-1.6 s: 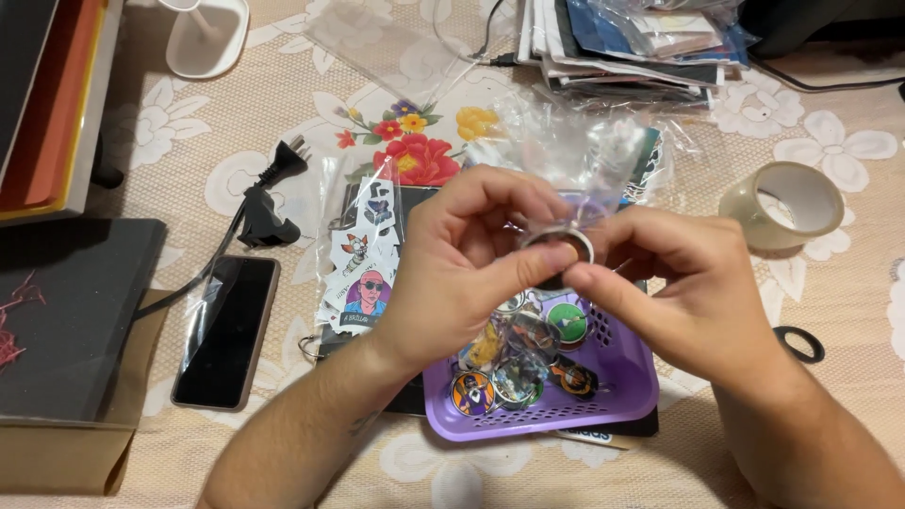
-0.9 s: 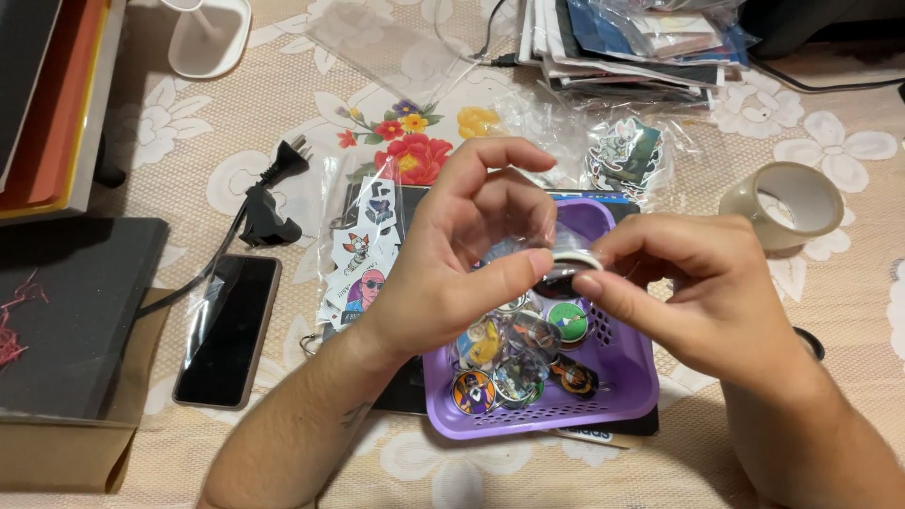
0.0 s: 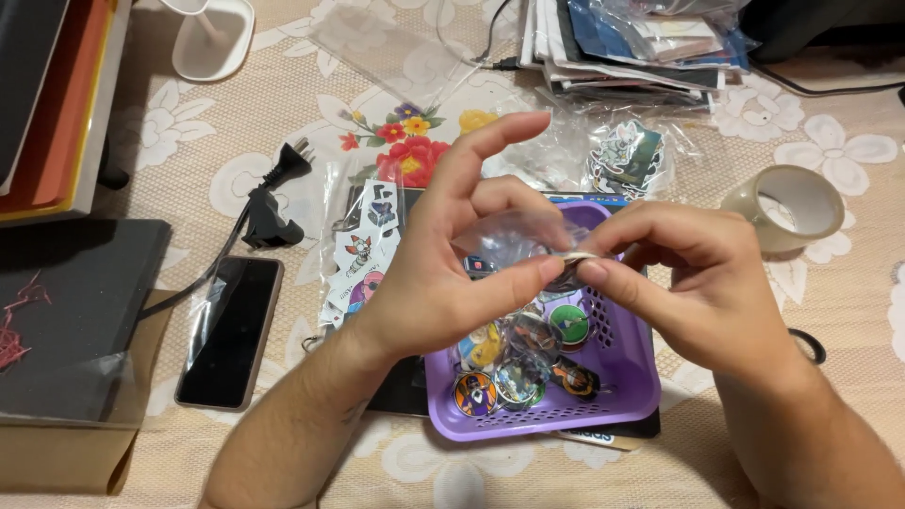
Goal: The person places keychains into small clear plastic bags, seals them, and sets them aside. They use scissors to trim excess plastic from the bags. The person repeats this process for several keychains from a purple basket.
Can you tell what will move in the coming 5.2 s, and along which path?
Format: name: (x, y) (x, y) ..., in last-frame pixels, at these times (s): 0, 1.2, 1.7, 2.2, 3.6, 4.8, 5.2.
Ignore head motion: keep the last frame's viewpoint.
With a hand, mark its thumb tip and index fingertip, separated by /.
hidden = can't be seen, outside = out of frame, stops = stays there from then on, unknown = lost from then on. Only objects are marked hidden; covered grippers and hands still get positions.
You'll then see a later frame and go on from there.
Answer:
round dark red keychain: (566, 270) (558, 271) (554, 302) (559, 318) (547, 249) (613, 237) (720, 264)
small clear plastic bag: (520, 240) (551, 264) (554, 292) (561, 288) (553, 233) (628, 221) (717, 252)
left hand: (564, 263)/(541, 119) (557, 246)/(541, 142) (572, 264)/(550, 143) (566, 261)/(537, 126) (536, 202)/(491, 113) (619, 214)/(619, 209) (554, 273)/(558, 255)
right hand: (583, 268)/(589, 264) (557, 290)/(545, 250) (532, 293)/(537, 268) (559, 297)/(547, 283) (604, 230)/(645, 203) (647, 226)/(648, 182) (739, 234)/(736, 230)

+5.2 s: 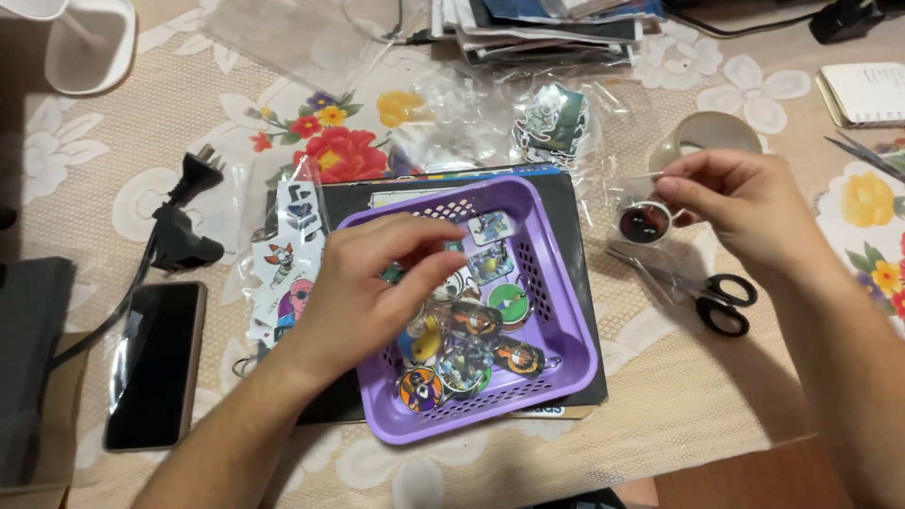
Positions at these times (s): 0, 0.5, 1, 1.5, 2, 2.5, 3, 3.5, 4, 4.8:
round dark red keychain: (643, 222) (608, 238) stops
small clear plastic bag: (641, 209) (606, 220) (606, 220) (606, 220) (606, 220) (606, 220) (606, 220) (606, 220) hidden hidden
small clear plastic bag: hidden hidden hidden hidden hidden (438, 108) (474, 150) hidden hidden hidden
small clear plastic bag: hidden hidden hidden hidden hidden hidden hidden hidden (447, 113) (453, 247)
left hand: (462, 259)/(466, 240) (410, 246)/(413, 234) (417, 296)/(407, 298) (428, 305)/(424, 309) (435, 314)/(414, 300) (438, 312)/(430, 292) (419, 187)/(387, 111) (436, 279)/(448, 264) (396, 169)/(391, 165) (421, 233)/(421, 236)
right hand: (660, 188)/(657, 184) (615, 186)/(632, 162) (450, 335)/(440, 285) (472, 190)/(473, 177) (453, 140)/(451, 107) (449, 111)/(463, 111) (495, 125)/(494, 123) (477, 135)/(478, 131) (438, 82)/(433, 76) (487, 219)/(486, 218)

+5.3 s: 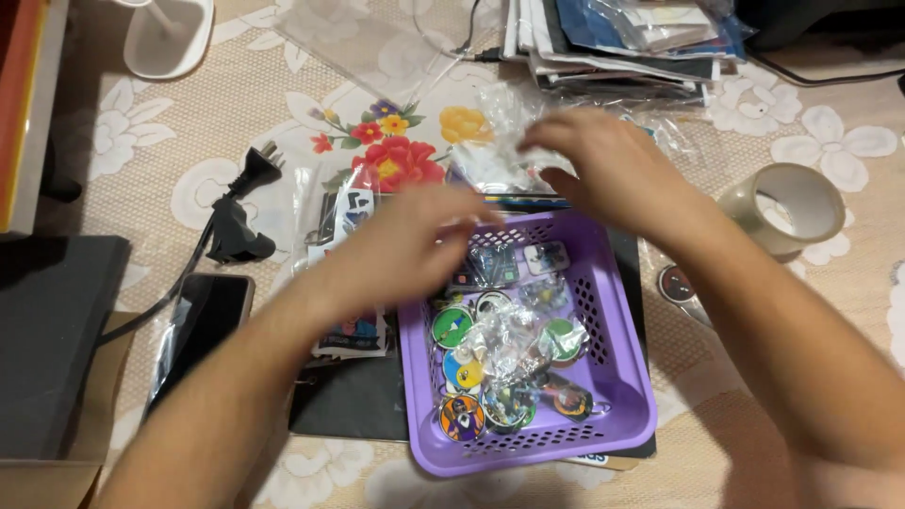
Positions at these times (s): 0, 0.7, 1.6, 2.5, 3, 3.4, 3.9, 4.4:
small clear plastic bag: hidden (520, 134) (549, 155) (529, 334) (530, 337) hidden hidden hidden
small clear plastic bag: hidden hidden hidden (532, 138) (524, 154) (512, 291) (507, 300) hidden
left hand: (467, 235)/(501, 226) (526, 113)/(506, 111) (527, 182)/(530, 130) (536, 383)/(522, 282) (540, 387)/(523, 281) (559, 381)/(463, 224) (555, 396)/(554, 291) (548, 417)/(543, 287)
right hand: (548, 177)/(521, 154) (522, 150)/(542, 104) (560, 151)/(571, 126) (514, 189)/(534, 101) (525, 149)/(530, 138) (541, 281)/(527, 267) (578, 173)/(568, 151) (547, 170)/(557, 145)

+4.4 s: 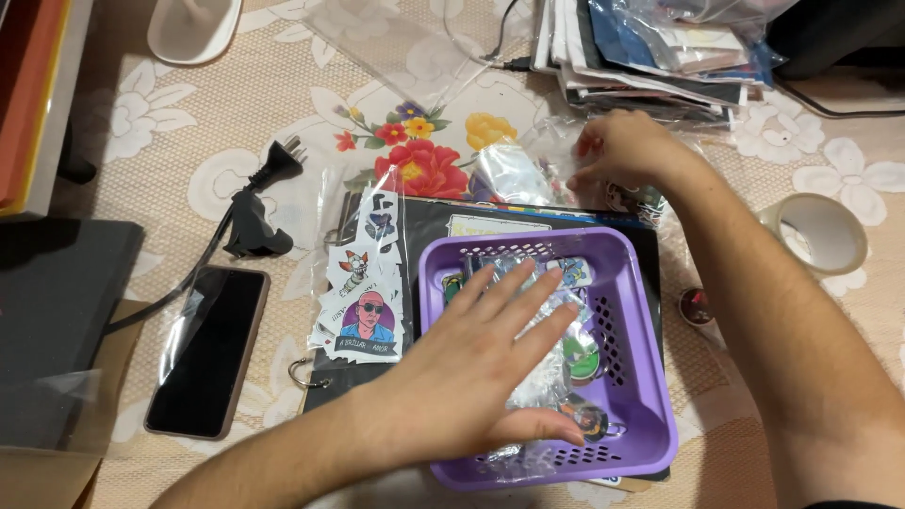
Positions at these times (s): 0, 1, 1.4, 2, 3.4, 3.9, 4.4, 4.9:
small clear plastic bag: (573, 163) (544, 294) (528, 299) (528, 299) hidden hidden hidden hidden
small clear plastic bag: hidden (522, 171) (502, 163) (520, 144) (601, 167) (538, 304) (533, 310) hidden
small clear plastic bag: hidden hidden hidden hidden hidden (566, 147) (539, 139) (584, 134)
left hand: (578, 443)/(575, 308) (563, 442)/(568, 320) (564, 445)/(556, 335) (559, 444)/(555, 334) (581, 440)/(559, 304) (565, 451)/(581, 342) (561, 445)/(557, 343) (579, 447)/(573, 327)
right hand: (570, 186)/(581, 162) (582, 273)/(556, 242) (498, 193)/(518, 140) (522, 124)/(524, 127) (631, 172)/(624, 161) (577, 258)/(561, 232) (546, 131)/(520, 98) (584, 116)/(577, 101)

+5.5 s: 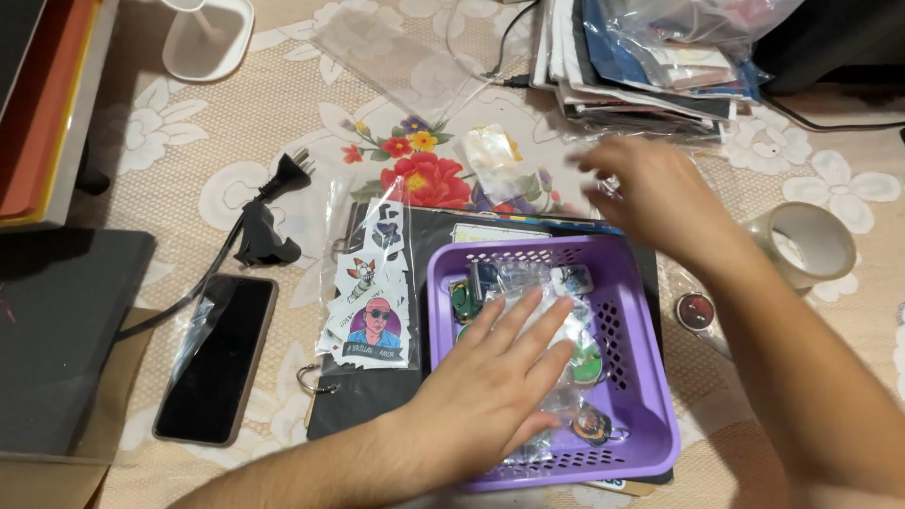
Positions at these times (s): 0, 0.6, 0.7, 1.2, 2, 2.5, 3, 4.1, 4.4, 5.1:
small clear plastic bag: hidden hidden (564, 121) (571, 292) (525, 347) (525, 347) (525, 347) (525, 347) hidden hidden
small clear plastic bag: hidden hidden hidden hidden hidden hidden (595, 99) (605, 123) (545, 281) (563, 357)
stack of papers and packets: (648, 64) (648, 64) (648, 64) (648, 64) (649, 51) (657, 36) (654, 46) (654, 51) (650, 73) (650, 73)
left hand: (557, 423)/(568, 346) (560, 444)/(564, 341) (564, 443)/(564, 340) (580, 415)/(537, 284) (564, 259)/(537, 232) (525, 133)/(542, 118) (552, 93)/(591, 70) (569, 117)/(572, 117) (529, 285)/(533, 260) (562, 442)/(551, 335)
right hand: (588, 193)/(566, 163) (569, 125)/(582, 143) (584, 131)/(581, 146) (615, 279)/(603, 262) (574, 105)/(588, 67) (639, 85)/(619, 59) (624, 109)/(623, 56) (633, 99)/(636, 48) (620, 151)/(620, 101) (598, 291)/(574, 268)

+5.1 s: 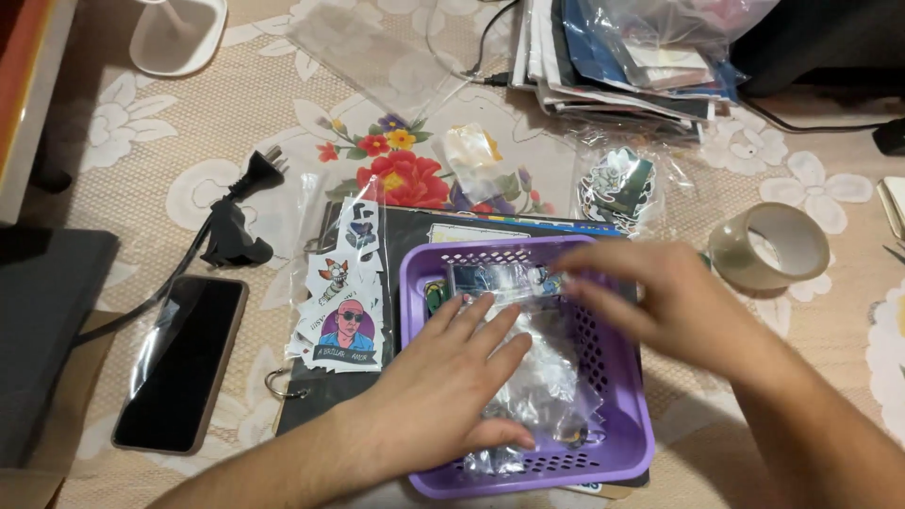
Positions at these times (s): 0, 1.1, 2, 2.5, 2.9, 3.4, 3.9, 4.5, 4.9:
rectangular Pokemon keychain: (550, 280) (550, 280) (550, 280) (550, 280) (563, 273) (587, 262) (685, 370) (676, 385) (660, 407)
small clear plastic bag: (477, 161) (534, 350) (529, 315) (514, 304) (518, 293) (539, 288) (590, 327) (601, 353) (606, 360)
left hand: (536, 448)/(526, 339) (510, 387)/(536, 321) (520, 359)/(532, 289) (514, 322)/(523, 286) (514, 306)/(526, 296) (516, 273)/(537, 271) (563, 350)/(572, 344) (567, 402)/(587, 380) (573, 404)/(590, 382)
right hand: (570, 294)/(546, 271) (577, 389)/(542, 321) (564, 317)/(557, 320) (579, 276)/(555, 268) (561, 271)/(564, 281) (608, 267)/(618, 237) (772, 379)/(757, 372) (761, 430)/(754, 387) (764, 453)/(712, 432)

